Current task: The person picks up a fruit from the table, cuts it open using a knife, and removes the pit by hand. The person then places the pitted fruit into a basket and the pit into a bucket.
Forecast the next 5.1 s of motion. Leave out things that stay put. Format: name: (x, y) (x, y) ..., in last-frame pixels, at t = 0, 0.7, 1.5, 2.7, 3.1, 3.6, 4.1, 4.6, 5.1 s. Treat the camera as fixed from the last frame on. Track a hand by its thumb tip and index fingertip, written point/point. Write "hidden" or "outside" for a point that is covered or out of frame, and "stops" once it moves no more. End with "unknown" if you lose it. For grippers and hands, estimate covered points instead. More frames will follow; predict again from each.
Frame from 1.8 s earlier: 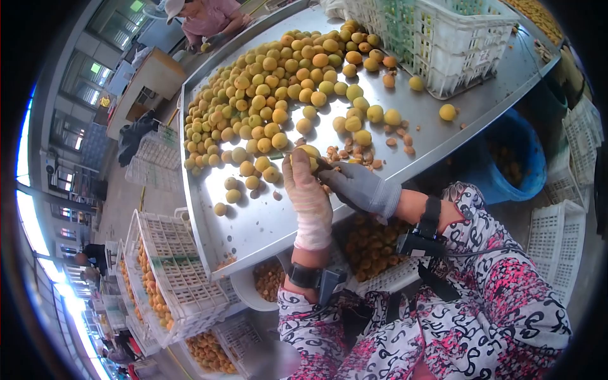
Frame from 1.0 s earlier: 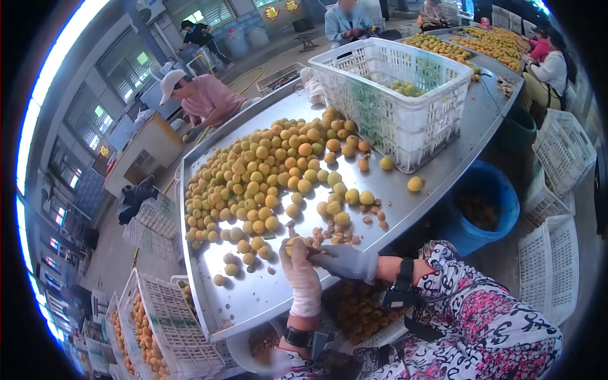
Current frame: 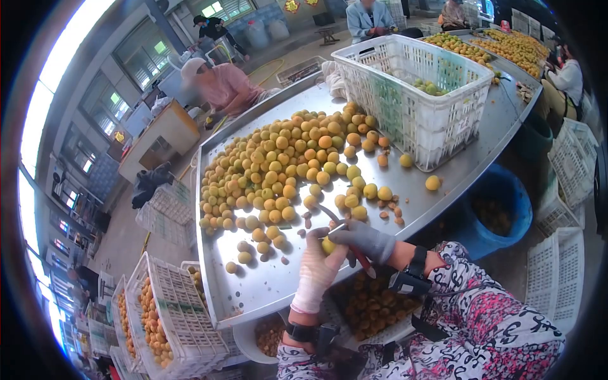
curved knife with red handle: (348, 239) (349, 240) (350, 233) (350, 221) (348, 215) (344, 214) (352, 231) (389, 294) (391, 296)
yellow-green apricot: (329, 244) (333, 248) (332, 237) (336, 239) (334, 237) (334, 242) (342, 251) (372, 317) (367, 321)
left hand: (343, 244)/(330, 231) (341, 251)/(332, 232) (337, 239)/(331, 225) (331, 235)/(334, 225) (328, 229)/(332, 220) (329, 235)/(329, 225) (343, 248)/(340, 240) (368, 312)/(370, 304) (341, 322)/(356, 305)
right hand: (332, 236)/(329, 238) (338, 241)/(334, 242) (333, 228)/(331, 229) (330, 228)/(333, 228) (333, 222)/(337, 228) (333, 227)/(332, 227) (341, 252)/(331, 246) (373, 305)/(376, 305) (376, 297)/(365, 303)

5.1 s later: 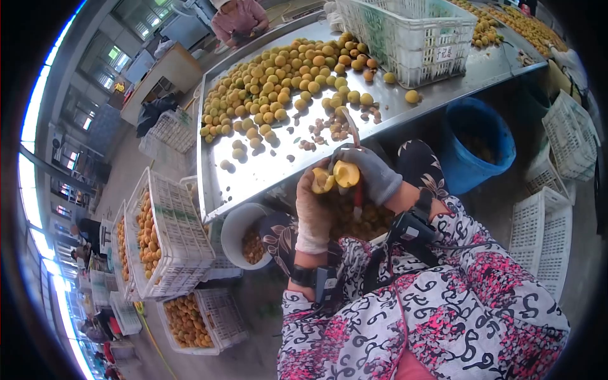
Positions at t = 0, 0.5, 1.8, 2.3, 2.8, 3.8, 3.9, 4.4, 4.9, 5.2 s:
curved knife with red handle: (357, 152) (338, 124) hidden (333, 59) (324, 61) (313, 81) (320, 71) (333, 67) (330, 71) (314, 82)
yellow-green apricot: (334, 177) (320, 150) hidden (304, 115) (318, 120) (319, 125) (320, 126) (321, 124) (318, 130) (319, 130)
left hand: (309, 173)/(324, 160) (291, 140)/(309, 135) (286, 112)/(295, 109) (291, 104)/(310, 105) (307, 103)/(325, 110) (309, 108)/(321, 113) (312, 110)/(324, 117) (315, 108)/(329, 120) (319, 119)/(327, 120) (317, 112)/(325, 114)
right hand: (342, 149)/(333, 157) (327, 134)/(321, 137) (291, 118)/(295, 118) (320, 57)/(319, 68) (303, 76)/(304, 80) (294, 89)/(297, 90) (297, 84)/(301, 88) (322, 64)/(330, 81) (320, 69)/(327, 85) (291, 90)/(304, 101)

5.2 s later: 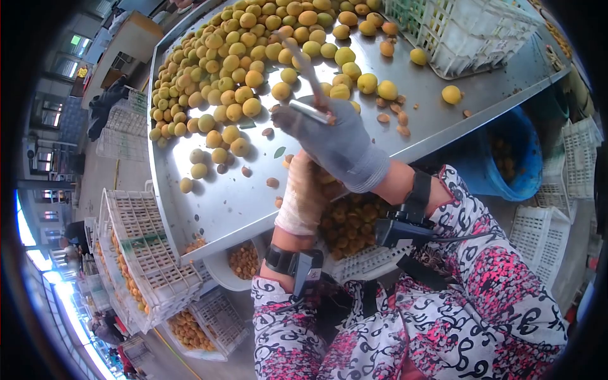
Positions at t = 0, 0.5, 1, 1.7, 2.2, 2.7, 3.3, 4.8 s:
curved knife with red handle: (319, 97) (324, 73) (321, 73) (293, 147) (409, 65) (421, 39) (377, 79) (304, 143)
yellow-green apricot: (324, 176) (304, 158) (285, 142) (293, 139) (331, 192) hidden hidden hidden
yellow apricot: (351, 110) (351, 110) (351, 110) (351, 110) (351, 110) (351, 112) (327, 104) (256, 158)
left hand: (318, 141)/(333, 142) (305, 130)/(312, 126) (261, 118)/(286, 121) (293, 134)/(288, 113) (334, 185)/(348, 173) (361, 110)/(363, 79) (356, 96)/(342, 80) (266, 172)/(242, 121)
right hand: (269, 122)/(299, 140) (286, 81)/(292, 100) (309, 77)/(318, 95) (303, 160)/(293, 135) (390, 73)/(396, 72) (402, 36)/(406, 47) (361, 66)/(365, 85) (305, 161)/(310, 154)

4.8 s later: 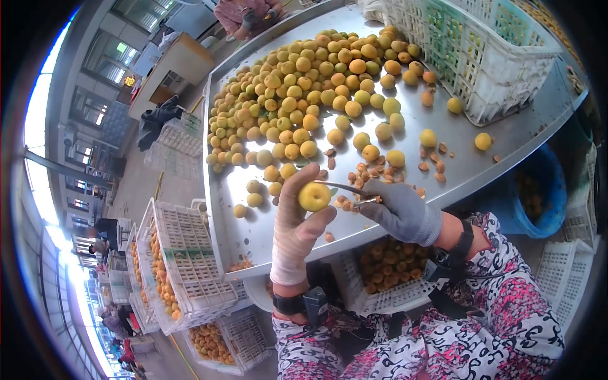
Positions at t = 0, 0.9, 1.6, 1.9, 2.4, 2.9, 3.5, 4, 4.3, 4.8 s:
curved knife with red handle: (361, 193) (355, 197) (370, 179) (368, 181) (364, 177) (364, 180) (361, 184) (365, 190) (363, 192) (376, 182)
yellow apricot: (314, 197) (325, 182) (324, 169) (333, 167) (340, 163) (340, 167) (340, 169) (334, 174) (325, 174) (354, 189)
left hand: (330, 212)/(314, 171) (318, 183)/(330, 163) (336, 176)/(326, 150) (330, 169)/(344, 155) (343, 167)/(354, 156) (329, 164)/(345, 156) (336, 163)/(342, 153) (327, 168)/(334, 155) (314, 170)/(325, 157) (368, 192)/(356, 169)
right hand: (362, 208)/(365, 201) (350, 209)/(352, 201) (365, 191)/(366, 186) (361, 190)/(360, 184) (362, 188)/(359, 180) (358, 191)/(361, 182) (359, 192)/(349, 191) (358, 201)/(363, 198) (357, 204)/(361, 202) (361, 175)/(358, 186)

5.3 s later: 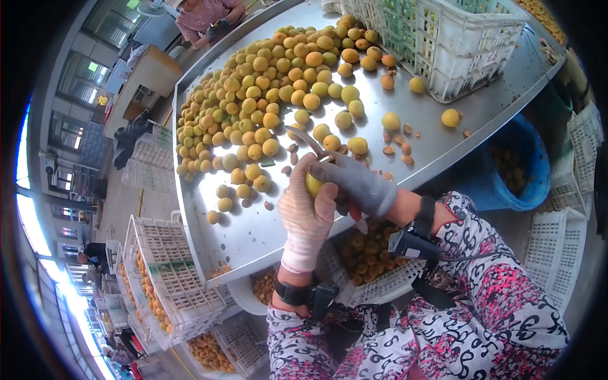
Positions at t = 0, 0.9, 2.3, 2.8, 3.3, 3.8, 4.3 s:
curved knife with red handle: (333, 167) (340, 178) (319, 210) (319, 202) (302, 184) (336, 182) (322, 175)
yellow apricot: (315, 182) (319, 189) (294, 214) (291, 205) (262, 192) (271, 191) (264, 190)
left hand: (331, 184)/(310, 158) (324, 190)/(309, 165) (307, 215)/(295, 197) (300, 208)/(287, 183) (264, 195)/(256, 173) (268, 197)/(273, 173) (261, 196)/(261, 173)
right hand: (311, 163)/(311, 178) (329, 179)/(321, 183) (307, 223)/(297, 213) (291, 192)/(290, 199) (296, 190)/(293, 194) (319, 153)/(316, 161) (308, 176)/(308, 181)

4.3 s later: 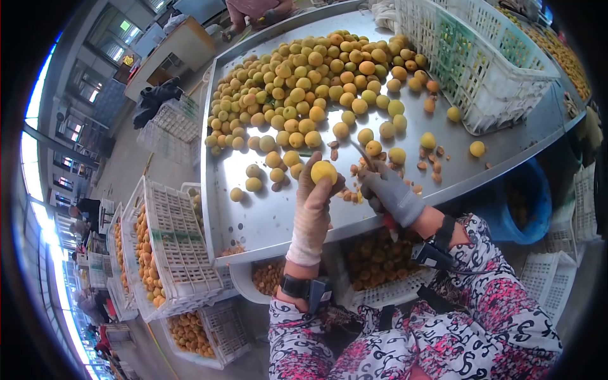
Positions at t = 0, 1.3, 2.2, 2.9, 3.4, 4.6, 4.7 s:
curved knife with red handle: (374, 173) (351, 190) (356, 187) (392, 161) (384, 197) (392, 203) (401, 204)
yellow apricot: (323, 174) (324, 178) (337, 177) (348, 178) (363, 195) (369, 189) (375, 189)
left hand: (324, 178)/(319, 158) (338, 175)/(321, 162) (347, 178)/(333, 163) (346, 175)/(345, 161) (369, 197)/(359, 179) (373, 189)/(371, 174) (378, 190)/(373, 175)
right hand: (363, 171)/(359, 176) (346, 193)/(345, 195) (349, 191)/(350, 200) (373, 164)/(372, 172) (370, 190)/(360, 195) (378, 175)/(367, 181) (390, 178)/(378, 185)

